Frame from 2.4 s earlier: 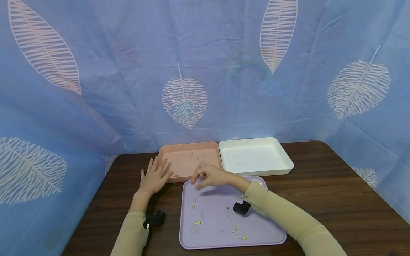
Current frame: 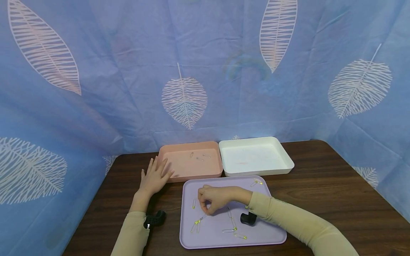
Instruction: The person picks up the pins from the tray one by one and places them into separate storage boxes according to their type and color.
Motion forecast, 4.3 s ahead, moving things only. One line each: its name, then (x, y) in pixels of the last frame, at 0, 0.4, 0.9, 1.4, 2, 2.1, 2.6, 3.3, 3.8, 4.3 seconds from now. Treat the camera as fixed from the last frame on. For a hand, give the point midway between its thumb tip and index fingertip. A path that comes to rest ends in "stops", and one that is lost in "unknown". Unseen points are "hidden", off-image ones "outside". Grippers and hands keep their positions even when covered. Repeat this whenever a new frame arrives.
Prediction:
silver safety pin: (203, 217) (203, 212) (201, 193) (199, 176) (193, 163) (193, 162) (190, 159) (193, 160) (194, 164) (194, 164)
right hand: (214, 214) (212, 209) (210, 192) (208, 175) (202, 164) (201, 163) (200, 159) (199, 156) (202, 157) (207, 157)

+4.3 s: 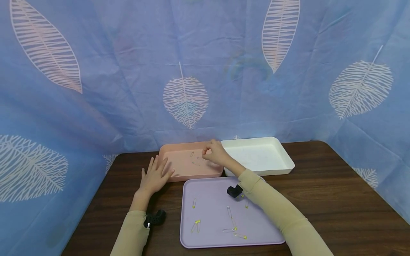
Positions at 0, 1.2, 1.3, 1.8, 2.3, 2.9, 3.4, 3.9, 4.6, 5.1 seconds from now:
silver safety pin: (229, 212) (229, 212) (229, 212) (229, 212) (229, 212) (228, 211) (225, 211) (219, 202) (212, 179) (210, 168)
right hand: (208, 157) (227, 174) (228, 177) (231, 197) (234, 209) (235, 209) (233, 207) (225, 199) (219, 176) (218, 165)

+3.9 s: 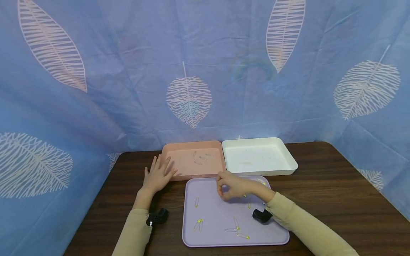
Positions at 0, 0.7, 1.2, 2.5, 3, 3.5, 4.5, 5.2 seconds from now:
silver safety pin: (222, 202) (215, 179) (213, 168) (211, 160) stops
right hand: (228, 199) (222, 176) (220, 165) (217, 156) (219, 157) (225, 159) (242, 170) (259, 180)

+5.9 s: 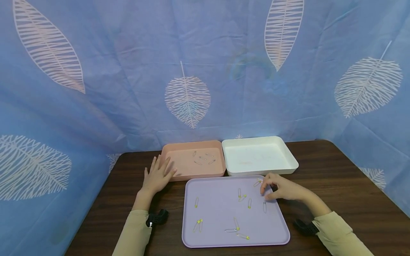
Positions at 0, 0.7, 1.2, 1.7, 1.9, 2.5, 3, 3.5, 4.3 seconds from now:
silver safety pin: (265, 207) (265, 207) (261, 206) (262, 206) (263, 204) (259, 198) (248, 193) (232, 183) (207, 171)
right hand: (269, 197) (271, 204) (272, 205) (273, 205) (273, 203) (269, 196) (258, 190) (241, 180) (216, 169)

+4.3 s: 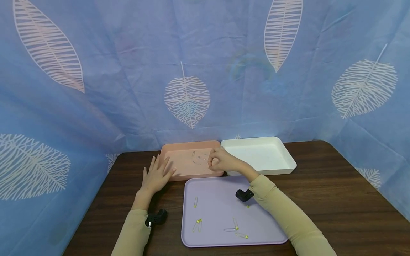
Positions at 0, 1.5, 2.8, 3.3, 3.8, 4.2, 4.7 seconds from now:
silver safety pin: (206, 171) (186, 160) stops
right hand: (215, 168) (194, 157) (196, 156) (201, 161) (211, 166) (217, 170) (221, 182)

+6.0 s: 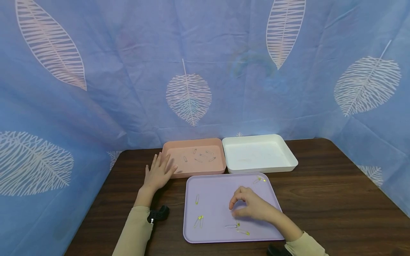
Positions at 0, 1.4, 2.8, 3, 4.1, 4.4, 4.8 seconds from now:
silver safety pin: (231, 226) (228, 225) (211, 197) (209, 194) (196, 167) (195, 165) (194, 163)
right hand: (236, 213) (241, 224) (220, 195) (217, 191) (205, 166) (204, 163) (203, 161)

